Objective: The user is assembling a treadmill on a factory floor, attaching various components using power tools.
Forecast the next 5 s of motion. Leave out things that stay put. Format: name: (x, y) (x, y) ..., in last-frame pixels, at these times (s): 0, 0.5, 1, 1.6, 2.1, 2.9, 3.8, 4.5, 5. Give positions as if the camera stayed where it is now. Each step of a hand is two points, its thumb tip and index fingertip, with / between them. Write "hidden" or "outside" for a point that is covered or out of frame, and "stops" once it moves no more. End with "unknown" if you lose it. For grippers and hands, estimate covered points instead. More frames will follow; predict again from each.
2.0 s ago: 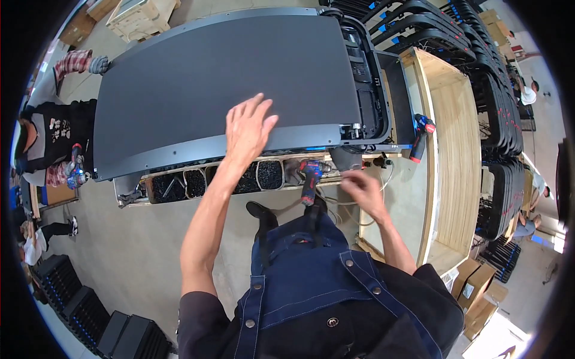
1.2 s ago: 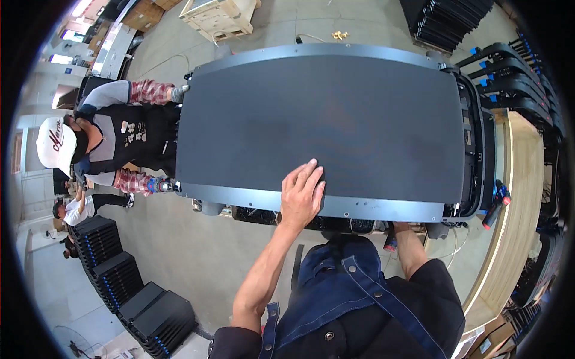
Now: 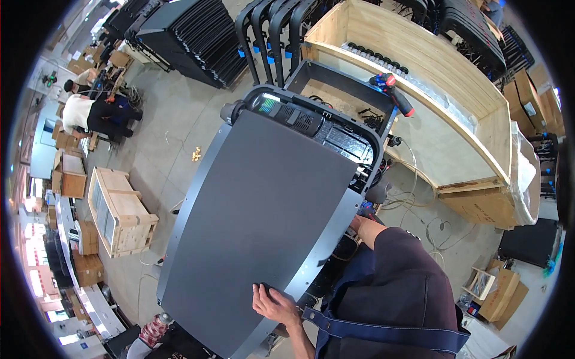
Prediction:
black treadmill base with motor: (265, 215) (265, 215) (265, 215) (265, 215) (265, 215) (265, 215) (259, 255) (241, 200) (271, 207)
small black L-shaped bracket: hidden (334, 254) (325, 277) (325, 258) hidden hidden hidden hidden hidden
left hand: (271, 292)/(262, 287) (312, 288)/(317, 282) (313, 284)/(315, 278) (306, 299)/(292, 300) (272, 312)/(261, 302) (276, 311)/(263, 300) outside (126, 243)/(126, 252) (181, 220)/(182, 227)
right hand: (316, 227)/(311, 228) (328, 250)/(326, 256) (323, 278)/(322, 279) (320, 259)/(325, 262) (316, 224)/(310, 231) (318, 224)/(310, 231) (351, 216)/(338, 221) (327, 237)/(316, 241) (335, 227)/(327, 233)

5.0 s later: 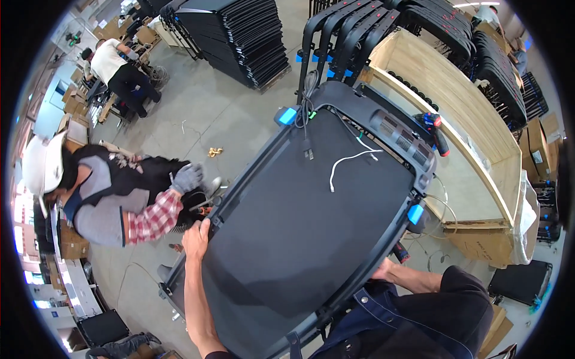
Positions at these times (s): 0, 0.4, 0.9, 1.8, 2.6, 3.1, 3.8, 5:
blue and red cordless drill: (399, 251) (399, 251) (392, 244) (423, 246) (421, 245) (427, 246) (433, 240) (439, 240)
small black L-shaped bracket: hidden (363, 289) (346, 248) stops
left hand: (205, 220)/(202, 226) (259, 288)/(244, 279) (314, 333)/(307, 331) (362, 275)/(358, 272) (378, 280)/(373, 271) (380, 277)/(377, 269) (395, 275)/(394, 268) (403, 275)/(405, 269)
right hand: (364, 248)/(357, 253) (369, 290)/(359, 287) (398, 270)/(394, 254) (432, 251)/(415, 242) (432, 255)/(419, 247) (434, 255)/(420, 245) (442, 251)/(428, 246) (447, 249)/(432, 242)

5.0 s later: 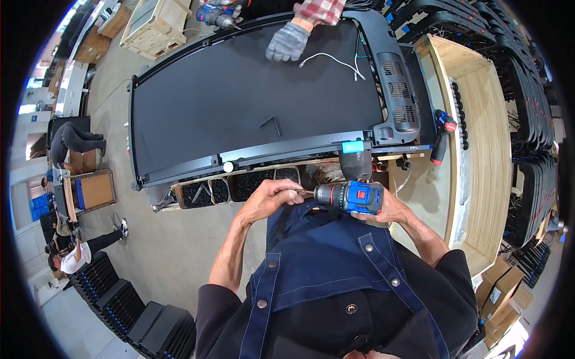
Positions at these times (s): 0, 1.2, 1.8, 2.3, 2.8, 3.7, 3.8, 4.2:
blue and red cordless drill: (353, 196) (352, 195) (382, 176) (387, 173) (363, 141) (352, 134) (354, 139) (353, 139)
small black L-shaped bracket: (272, 122) (272, 122) (302, 132) hidden hidden hidden hidden hidden
left hand: (296, 193)/(303, 191) (291, 182)/(299, 186) (297, 137)/(293, 135) (322, 135)/(321, 133) (325, 132)/(324, 125) (329, 132)/(329, 125) (321, 141)/(322, 135) (296, 184)/(294, 180)
right hand: (355, 219)/(349, 197) (347, 217)/(344, 197) (369, 195)/(370, 175) (378, 193)/(376, 175) (383, 160)/(381, 150) (367, 150)/(365, 137) (370, 152)/(370, 140) (372, 150)/(368, 138)

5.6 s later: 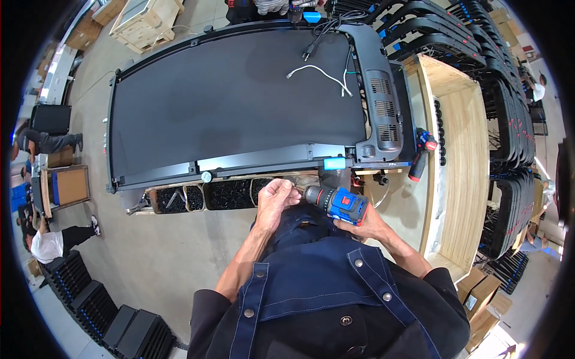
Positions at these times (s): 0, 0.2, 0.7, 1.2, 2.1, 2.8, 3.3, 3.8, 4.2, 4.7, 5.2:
black treadmill base with motor: (252, 103) (252, 103) (252, 103) (252, 103) (252, 103) (232, 105) (235, 97) (233, 94) (204, 136) (108, 203) (79, 215)
blue and red cordless drill: (341, 204) (354, 192) (359, 165) (370, 180) (378, 185) (350, 190) (302, 185) hidden hidden hidden hidden
left hand: (287, 181)/(292, 185) (296, 169)/(312, 173) (314, 162)/(328, 169) (317, 166)/(331, 175) (320, 168)/(334, 177) (218, 181)/(203, 169) (211, 187)/(204, 163) (198, 173)/(199, 164) (144, 252)/(117, 233) (94, 338)/(66, 323) unknown
right hand: (337, 225)/(338, 210) (345, 214)/(346, 198) (353, 182)/(358, 171) (362, 174)/(344, 152) (358, 186)/(352, 161) (356, 205)/(335, 176) (303, 199)/(316, 184) (273, 136)/(262, 135) (297, 137)/(280, 136) (176, 158)/(168, 166) (117, 209)/(117, 217)

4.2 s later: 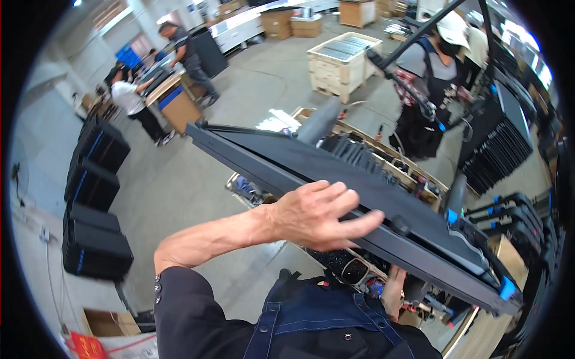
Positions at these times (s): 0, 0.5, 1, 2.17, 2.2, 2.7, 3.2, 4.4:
black treadmill base with motor: (359, 202) (233, 169) (186, 144) (173, 122) (173, 120) (174, 107) (168, 105) hidden
left hand: (348, 240)/(377, 215) (151, 233)/(138, 182) (111, 160)/(102, 131) (149, 124)/(152, 125) (147, 124)/(151, 124) (149, 121)/(152, 121) (147, 121)/(150, 121) (197, 174)/(196, 176)
right hand: (414, 247)/(405, 240) (336, 199)/(323, 198) (234, 179)/(225, 182) (201, 93)/(196, 96) (202, 92)/(197, 96) (188, 85)/(187, 88) (188, 95)/(191, 98) (177, 230)/(179, 232)

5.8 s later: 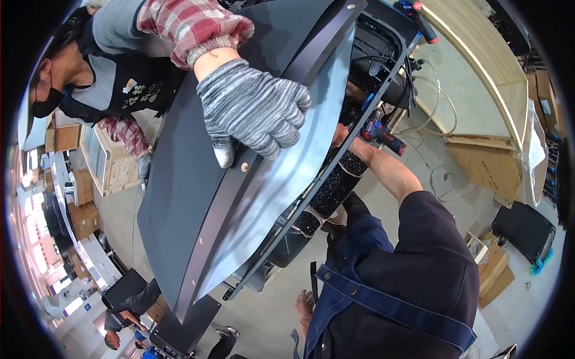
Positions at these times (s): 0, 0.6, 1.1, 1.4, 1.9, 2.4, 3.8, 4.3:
dark metal crossbar: hidden (376, 222) (279, 199) (218, 185) (215, 181) (258, 195) hidden hidden
running board with loose belt: (243, 162) (243, 162) (243, 162) (206, 198) (214, 195) (226, 162) (234, 154) (249, 149)
left hand: (305, 294)/(304, 290) (342, 209)/(348, 202) (224, 244)/(220, 216) (153, 264)/(156, 247) (163, 256)/(169, 242) (218, 245)/(223, 236) (239, 275)/(246, 271) (250, 283)/(245, 268)
right hand: (318, 133)/(317, 132) (431, 250)/(425, 239) (324, 219)/(312, 195) (253, 206)/(242, 189) (243, 200)/(232, 183) (247, 202)/(244, 195) (363, 81)/(371, 76) (375, 105)/(383, 92)

